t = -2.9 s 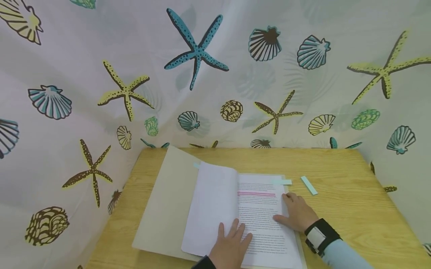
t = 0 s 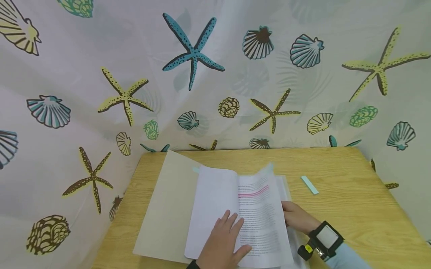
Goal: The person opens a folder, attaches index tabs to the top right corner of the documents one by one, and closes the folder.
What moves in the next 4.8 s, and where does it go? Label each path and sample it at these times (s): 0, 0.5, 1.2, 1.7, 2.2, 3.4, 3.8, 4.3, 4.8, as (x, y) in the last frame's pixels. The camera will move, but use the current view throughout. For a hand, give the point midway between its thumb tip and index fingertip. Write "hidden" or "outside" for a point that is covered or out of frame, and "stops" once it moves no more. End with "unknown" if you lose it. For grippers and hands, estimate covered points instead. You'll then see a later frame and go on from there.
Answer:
white printed page with pink highlight: (261, 218) (235, 212) (220, 208) (216, 209) (216, 210) (218, 209) (214, 211) stops
left hand: (246, 227) (221, 201) (222, 206) (222, 208) (221, 215) (225, 214) (233, 217) (258, 235) (267, 248)
right hand: (268, 204) (246, 204) (234, 213) (231, 216) (232, 217) (238, 213) (270, 197) (309, 184) (308, 186)

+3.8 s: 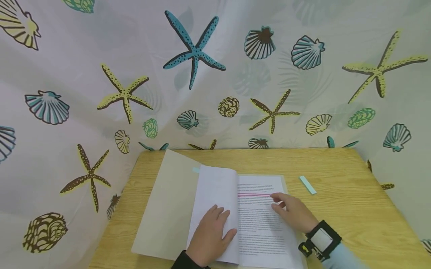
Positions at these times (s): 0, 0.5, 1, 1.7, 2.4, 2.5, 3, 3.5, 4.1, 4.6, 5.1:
light blue index tab pad: (308, 185) (308, 184) (306, 183) (294, 183) (257, 199) (256, 203) (252, 205) (249, 202) (251, 201) (251, 201) (260, 198)
left hand: (233, 216) (257, 235) (265, 247) (248, 201) (249, 191) (251, 192) (251, 196) (248, 193) (246, 194) (253, 196) (252, 192)
right hand: (269, 197) (308, 184) (307, 186) (294, 186) (260, 199) (257, 201) (254, 204) (253, 196) (257, 196) stops

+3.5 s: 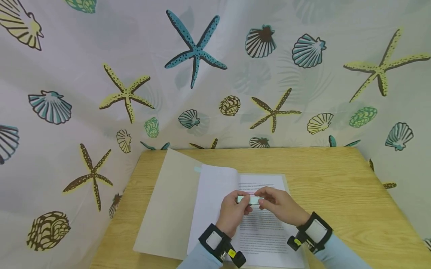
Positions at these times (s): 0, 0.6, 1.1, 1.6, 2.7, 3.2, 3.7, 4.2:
light blue index tab pad: (251, 200) (253, 200) (253, 200) (262, 197) (261, 194) (262, 194) (266, 192) (269, 190)
right hand: (255, 195) (258, 195) (259, 193) (260, 193) (261, 194) (263, 193) (266, 192) (270, 191)

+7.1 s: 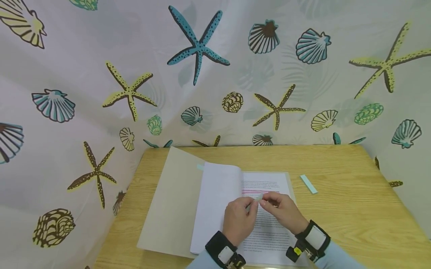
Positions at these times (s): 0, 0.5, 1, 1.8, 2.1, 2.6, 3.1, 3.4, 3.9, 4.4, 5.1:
single light blue index tab: (259, 198) (258, 197) (259, 197) (257, 199) (261, 196) (290, 175) (284, 176) stops
left hand: (257, 199) (256, 194) (259, 198) (258, 198) (260, 197) (273, 198) (280, 193) (281, 197) stops
right hand: (258, 198) (261, 198) (259, 199) (262, 197) (265, 191) (281, 170) (278, 172) (276, 173) stops

